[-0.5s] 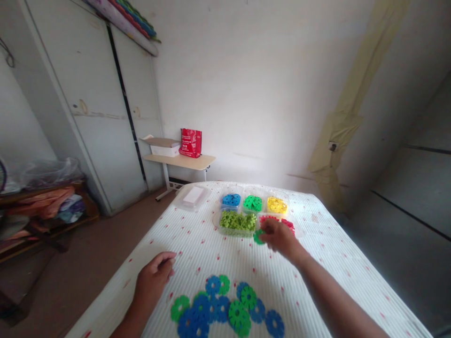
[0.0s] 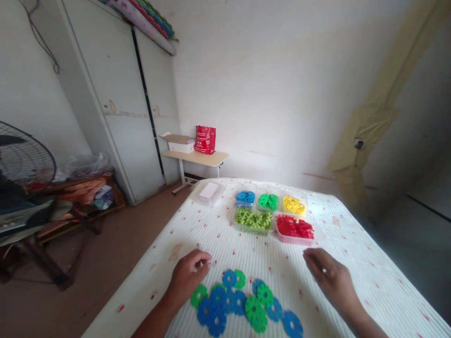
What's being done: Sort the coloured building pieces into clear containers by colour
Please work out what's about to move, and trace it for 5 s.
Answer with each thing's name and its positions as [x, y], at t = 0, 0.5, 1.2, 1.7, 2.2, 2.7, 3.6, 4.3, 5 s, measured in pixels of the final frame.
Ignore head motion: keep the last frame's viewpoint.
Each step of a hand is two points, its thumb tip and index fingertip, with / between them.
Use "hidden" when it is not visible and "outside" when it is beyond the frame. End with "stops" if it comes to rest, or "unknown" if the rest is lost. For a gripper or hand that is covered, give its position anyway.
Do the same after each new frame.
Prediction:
bunch of blue discs: [213, 304] [220, 301] [216, 306] [214, 307] [212, 312] [242, 195] hidden hidden hidden
bunch of green discs: [257, 304] [257, 304] [257, 304] [257, 304] [257, 304] [257, 304] [260, 303] [254, 309] [269, 279]
left hand: [210, 263]/[213, 262] [225, 278]/[227, 275] [208, 305]/[220, 294] [203, 320]/[219, 296] [203, 318]/[212, 309] [241, 200]/[239, 197] [194, 241]/[194, 240] stops
right hand: [308, 258]/[305, 257] [324, 286]/[321, 285] [324, 286]/[322, 286] [324, 285]/[322, 287] [323, 285]/[322, 287] [323, 284]/[321, 287] [269, 300]/[262, 291] [267, 326]/[246, 295] [271, 286]/[275, 288]

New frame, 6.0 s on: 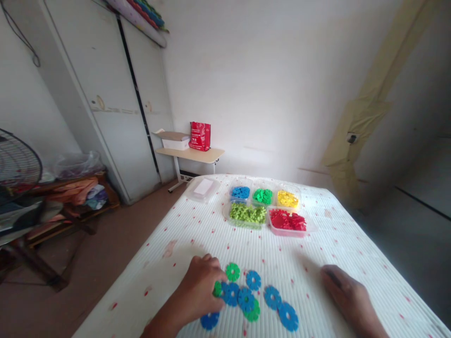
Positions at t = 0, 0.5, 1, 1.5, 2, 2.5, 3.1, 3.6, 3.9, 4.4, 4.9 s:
bunch of blue discs: [230, 294] [233, 297] [233, 296] [232, 298] [229, 286] [237, 191] hidden hidden hidden hidden hidden
bunch of green discs: [233, 272] [233, 272] [233, 272] [233, 272] [233, 272] [233, 272] [233, 272] [225, 277] [208, 293] [208, 301] [255, 224]
left hand: [219, 300]/[226, 289] [229, 293]/[238, 296] [228, 294]/[240, 289] [221, 298]/[234, 291] [225, 281]/[229, 280] [235, 192]/[234, 189] [191, 240]/[190, 239] stops
right hand: [323, 276]/[323, 276] [319, 273]/[318, 277] [319, 273]/[319, 278] [320, 273]/[318, 277] [319, 274]/[318, 277] [319, 273]/[317, 277] [248, 268]/[241, 262] [234, 279]/[222, 274] [215, 299]/[205, 284] [214, 309]/[209, 293] [256, 224]/[255, 222]

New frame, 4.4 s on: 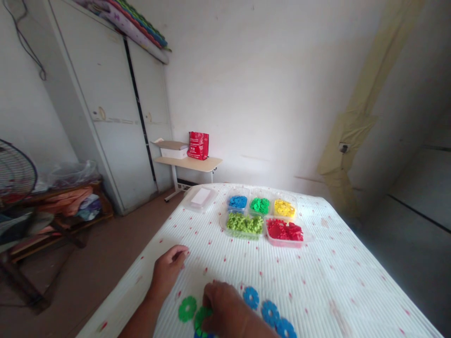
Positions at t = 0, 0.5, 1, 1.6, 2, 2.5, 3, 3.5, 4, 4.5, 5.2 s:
bunch of green discs: [203, 319] [252, 235] hidden hidden hidden hidden hidden hidden hidden hidden hidden
green flower-shaped disc: [187, 309] [187, 309] [186, 308] outside hidden hidden hidden hidden hidden hidden hidden
green flower-shaped disc: [251, 326] [251, 326] [251, 326] [251, 326] [251, 326] [251, 326] [250, 327] [248, 330] [249, 225] [246, 217] hidden
blue flower-shaped disc: [243, 324] [243, 324] [243, 324] [243, 324] [243, 324] outside hidden hidden hidden hidden outside
left hand: [188, 251]/[187, 251] [187, 251]/[189, 252] [184, 301]/[192, 287] outside/[242, 320] [213, 329]/[235, 323] outside [243, 336]/[259, 326] [241, 334]/[248, 323] [252, 225]/[247, 221] [249, 214]/[244, 212] [242, 233]/[242, 232]
right hand: [210, 328]/[205, 310] [253, 235]/[252, 232] [296, 245]/[293, 242] [326, 285]/[322, 283] [326, 286]/[322, 283] [326, 286]/[321, 284] [326, 286]/[321, 285] [326, 286]/[322, 285] [326, 286]/[322, 286] [324, 286]/[320, 287] [316, 290]/[310, 288]

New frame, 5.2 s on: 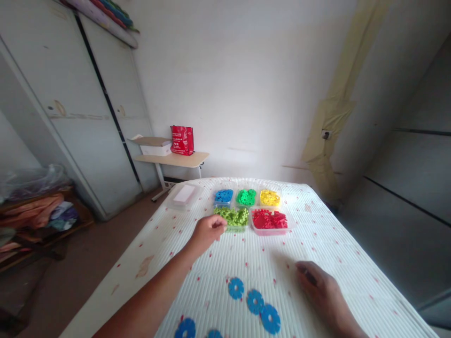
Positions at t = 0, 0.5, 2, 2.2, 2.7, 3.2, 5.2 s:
bunch of blue discs: [255, 301] [255, 301] [236, 289] [231, 268] hidden hidden hidden
blue flower-shaped disc: [185, 330] [185, 330] [185, 330] [185, 330] [185, 330] outside hidden
left hand: [226, 227]/[226, 226] [181, 307]/[184, 309] [179, 305]/[184, 310] [179, 303]/[184, 309] [178, 306]/[183, 307] outside [196, 204]/[187, 191]
right hand: [297, 274]/[293, 272] [260, 302]/[255, 296] [243, 298]/[238, 288] [235, 279]/[233, 269] [223, 187]/[226, 185] [287, 277]/[285, 274] unknown

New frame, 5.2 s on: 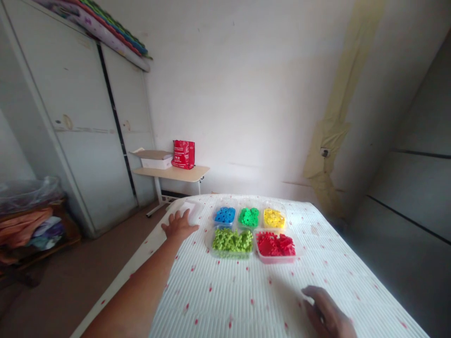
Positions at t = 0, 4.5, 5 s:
clear lid with white label: [183, 211] [162, 320] [162, 320]
left hand: [196, 224]/[187, 209] [193, 226]/[189, 221] [182, 218]/[180, 216]

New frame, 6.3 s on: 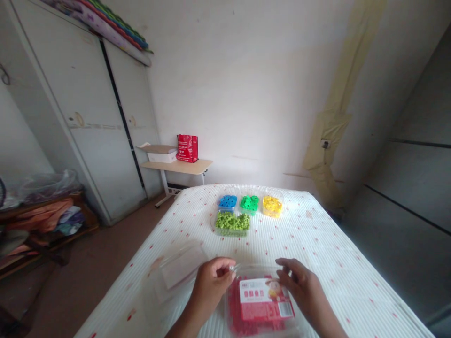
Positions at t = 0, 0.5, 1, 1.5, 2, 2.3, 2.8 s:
left hand: [234, 275]/[236, 267] [228, 267]/[230, 263] [221, 276]/[229, 270] [223, 276]/[231, 268] [225, 278]/[230, 269] [226, 276]/[232, 268] [228, 273]/[230, 269]
right hand: [280, 271]/[275, 264] [276, 260]/[271, 260] [274, 266]/[270, 270] [273, 265]/[271, 271] [273, 267]/[274, 272] [274, 268]/[272, 273] [278, 268]/[273, 273]

